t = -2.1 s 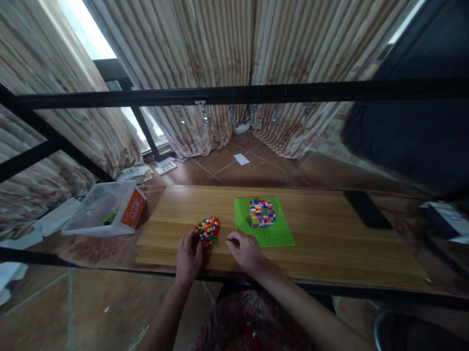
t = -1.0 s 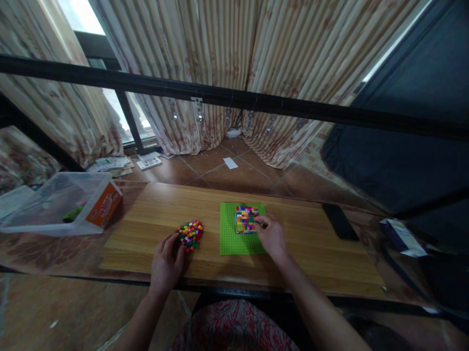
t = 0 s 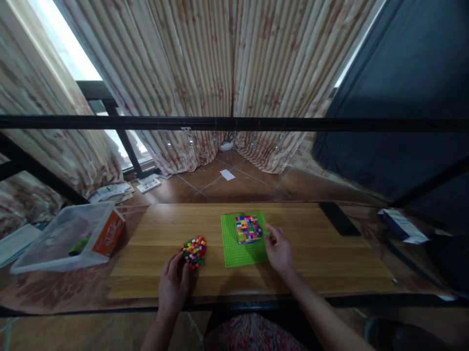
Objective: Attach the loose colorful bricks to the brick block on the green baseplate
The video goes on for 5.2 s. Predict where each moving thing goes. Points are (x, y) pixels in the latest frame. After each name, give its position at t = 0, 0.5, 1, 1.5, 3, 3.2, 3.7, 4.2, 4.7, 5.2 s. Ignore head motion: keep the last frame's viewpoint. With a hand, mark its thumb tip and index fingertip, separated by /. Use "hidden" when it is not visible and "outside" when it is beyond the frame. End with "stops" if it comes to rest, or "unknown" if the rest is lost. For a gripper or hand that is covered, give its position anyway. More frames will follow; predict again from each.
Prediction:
left hand: (187, 263)/(184, 254) (186, 264)/(184, 254) (188, 268)/(184, 254) (210, 256)/(202, 234) (203, 250)/(205, 240) (203, 250)/(206, 240) (202, 251)/(204, 241) (199, 254)/(203, 241) stops
right hand: (266, 236)/(261, 225) (261, 238)/(250, 215) (259, 249)/(251, 225) (256, 248)/(250, 227) (255, 246)/(249, 229) (259, 243)/(254, 229) (214, 259)/(202, 252) (205, 247)/(197, 247) (210, 247)/(201, 246) (205, 255)/(196, 262)

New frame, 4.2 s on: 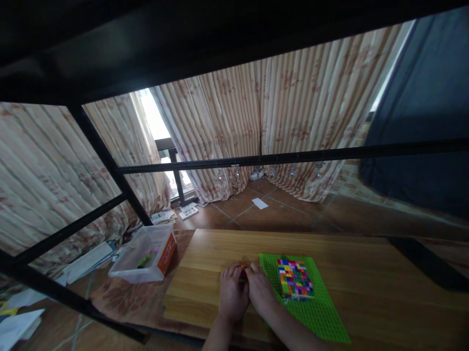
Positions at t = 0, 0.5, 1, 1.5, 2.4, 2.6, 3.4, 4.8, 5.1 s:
small green brick: hidden hidden hidden (292, 288) (323, 293) (318, 289) (298, 278) (302, 274) hidden
right hand: (250, 278)/(241, 277) (254, 279)/(244, 277) (252, 286)/(242, 293) (296, 297)/(291, 290) (327, 297)/(324, 297) (321, 293)/(318, 293) (303, 281)/(300, 279) (304, 275)/(306, 271) (321, 275)/(320, 276)

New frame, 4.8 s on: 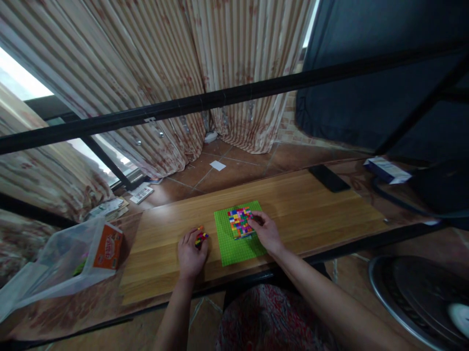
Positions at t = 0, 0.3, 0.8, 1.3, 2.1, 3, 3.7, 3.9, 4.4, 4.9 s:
small orange brick: hidden hidden hidden hidden (238, 238) (253, 222) (253, 223) hidden hidden hidden
right hand: (247, 219)/(251, 214) (259, 215)/(260, 215) (216, 241)/(207, 242) (204, 226)/(200, 231) (243, 242)/(235, 243) (254, 224)/(253, 224) (252, 226)/(256, 221) (253, 226)/(256, 222) (258, 225)/(262, 226) (234, 254)/(232, 257)

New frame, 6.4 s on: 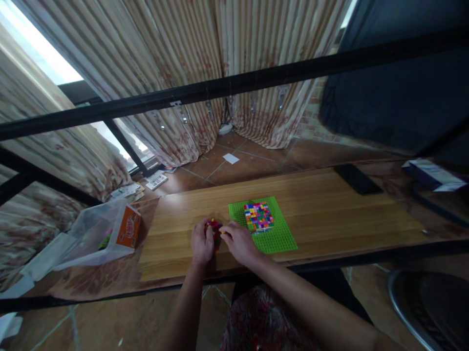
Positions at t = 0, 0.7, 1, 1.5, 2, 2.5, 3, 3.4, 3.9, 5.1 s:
small yellow brick: (221, 231) (275, 228) (280, 226) (266, 217) (266, 218) hidden hidden hidden hidden hidden
right hand: (224, 234)/(219, 235) (278, 229)/(274, 227) (276, 228)/(274, 222) (270, 220)/(264, 219) (271, 222)/(265, 220) (273, 223)/(272, 212) (269, 216)/(269, 211) (267, 217)/(269, 212) (275, 226)/(270, 225) (232, 251)/(226, 252)

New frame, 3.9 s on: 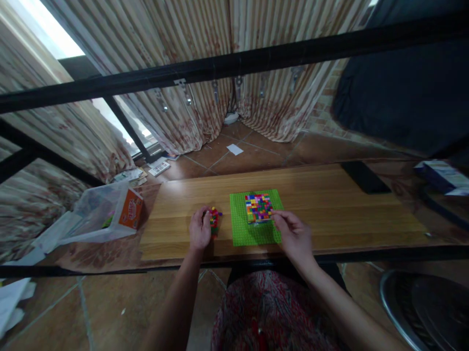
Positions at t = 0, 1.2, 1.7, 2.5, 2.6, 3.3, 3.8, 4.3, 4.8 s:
small red brick: hidden (226, 235) (269, 211) (266, 210) (266, 210) (267, 210) hidden hidden hidden
right hand: (274, 217)/(269, 216) (229, 239)/(224, 240) (270, 214)/(267, 213) (267, 213)/(265, 212) (267, 213)/(266, 211) (267, 212)/(267, 210) (264, 220)/(261, 222) (219, 231)/(218, 232) (221, 232)/(218, 233)

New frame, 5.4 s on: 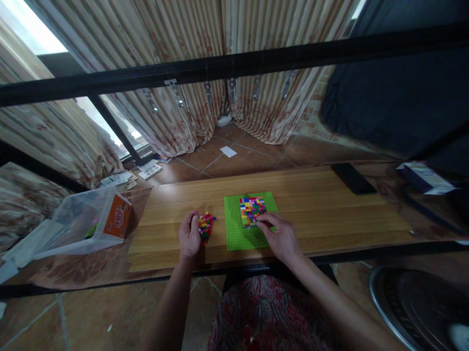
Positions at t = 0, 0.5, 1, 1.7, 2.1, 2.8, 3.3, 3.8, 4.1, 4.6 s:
small blue brick: hidden hidden hidden hidden (214, 218) (215, 217) (222, 232) (252, 215) (253, 213) (254, 212)
right hand: (258, 222)/(254, 223) (260, 217)/(256, 218) (259, 214)/(260, 215) (264, 215)/(266, 215) (241, 247)/(236, 249) (217, 221)/(211, 222) (225, 233)/(219, 235) (256, 219)/(249, 218) (257, 215)/(252, 214) (257, 215)/(254, 213)

